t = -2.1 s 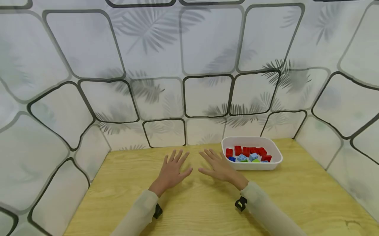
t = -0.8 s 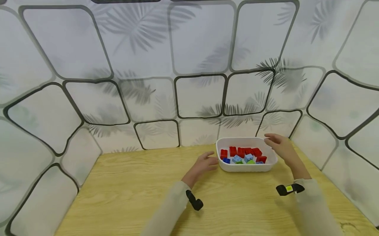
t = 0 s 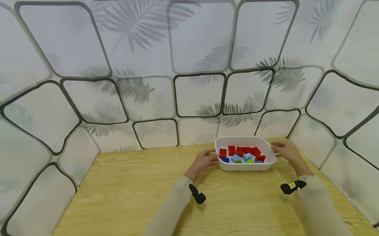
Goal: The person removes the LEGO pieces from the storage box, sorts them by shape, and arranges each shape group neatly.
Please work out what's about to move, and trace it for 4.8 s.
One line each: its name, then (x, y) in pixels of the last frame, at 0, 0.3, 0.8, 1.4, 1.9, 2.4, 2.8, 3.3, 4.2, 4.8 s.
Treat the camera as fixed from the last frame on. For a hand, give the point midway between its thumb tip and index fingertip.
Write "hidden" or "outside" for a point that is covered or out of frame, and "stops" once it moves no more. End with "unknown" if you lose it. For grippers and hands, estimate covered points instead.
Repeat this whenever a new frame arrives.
white plastic storage box: (245, 154) (245, 154) (234, 156) (202, 162) (187, 162) stops
red rectangular LEGO brick: (255, 151) (255, 151) (246, 154) (216, 158) (201, 157) stops
red rectangular LEGO brick: (247, 150) (247, 150) (237, 152) (208, 158) (193, 157) stops
red rectangular LEGO brick: (240, 151) (239, 151) (229, 153) (199, 158) (185, 158) stops
left hand: (217, 152) (218, 152) (206, 155) (174, 161) (159, 163) stops
right hand: (271, 146) (272, 149) (261, 150) (229, 155) (213, 155) (213, 155) (212, 155) (211, 152) (201, 154) (200, 157)

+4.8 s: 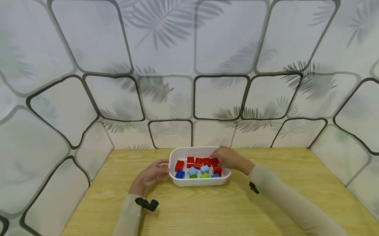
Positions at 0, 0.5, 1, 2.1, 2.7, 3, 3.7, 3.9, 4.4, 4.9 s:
red rectangular LEGO brick: (214, 162) (214, 162) (215, 162) (214, 158) (209, 158) (203, 167) (184, 189) (182, 193) (181, 199) (179, 200)
right hand: (214, 161) (213, 162) (213, 163) (211, 161) (208, 160) (202, 168) (181, 190) (179, 194) (178, 199) (177, 200)

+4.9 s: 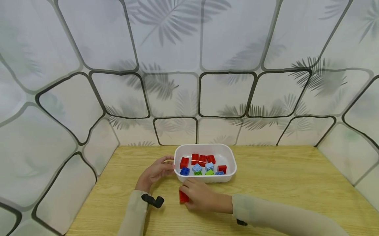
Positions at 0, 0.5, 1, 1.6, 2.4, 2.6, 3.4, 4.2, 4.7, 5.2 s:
right hand: (182, 197) (181, 198) (180, 198) (178, 196) (201, 157) (209, 154) (213, 156) (212, 157) stops

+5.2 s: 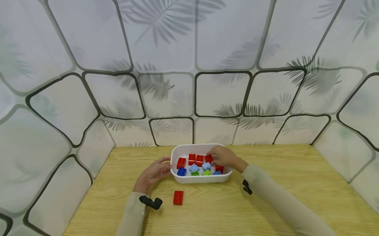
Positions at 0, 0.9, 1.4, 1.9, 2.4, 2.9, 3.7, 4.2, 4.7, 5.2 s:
red rectangular LEGO brick: (208, 159) (209, 159) (209, 158) (210, 158) (210, 159) (209, 157) (207, 158) (198, 178) (195, 194) (195, 197)
right hand: (209, 160) (210, 160) (210, 160) (210, 160) (210, 160) (209, 159) (208, 160) (199, 179) (195, 195) (195, 198)

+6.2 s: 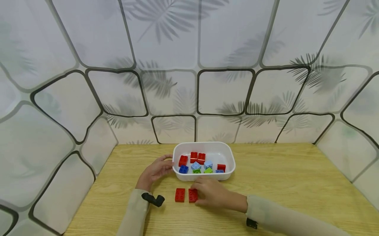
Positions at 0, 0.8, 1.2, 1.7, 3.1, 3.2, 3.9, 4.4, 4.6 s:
right hand: (193, 196) (192, 196) (192, 196) (191, 193) (200, 155) stops

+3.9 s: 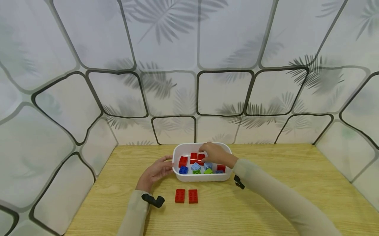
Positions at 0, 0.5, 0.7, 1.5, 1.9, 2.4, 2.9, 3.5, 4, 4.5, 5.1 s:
red rectangular LEGO brick: (201, 158) (201, 157) (201, 156) (201, 156) (201, 156) (200, 156) (201, 154) (201, 156) (203, 171) (207, 183) (209, 194)
right hand: (201, 157) (201, 157) (201, 157) (200, 158) (198, 159) (199, 158) (199, 156) (199, 157) (202, 172) (205, 184) (206, 193)

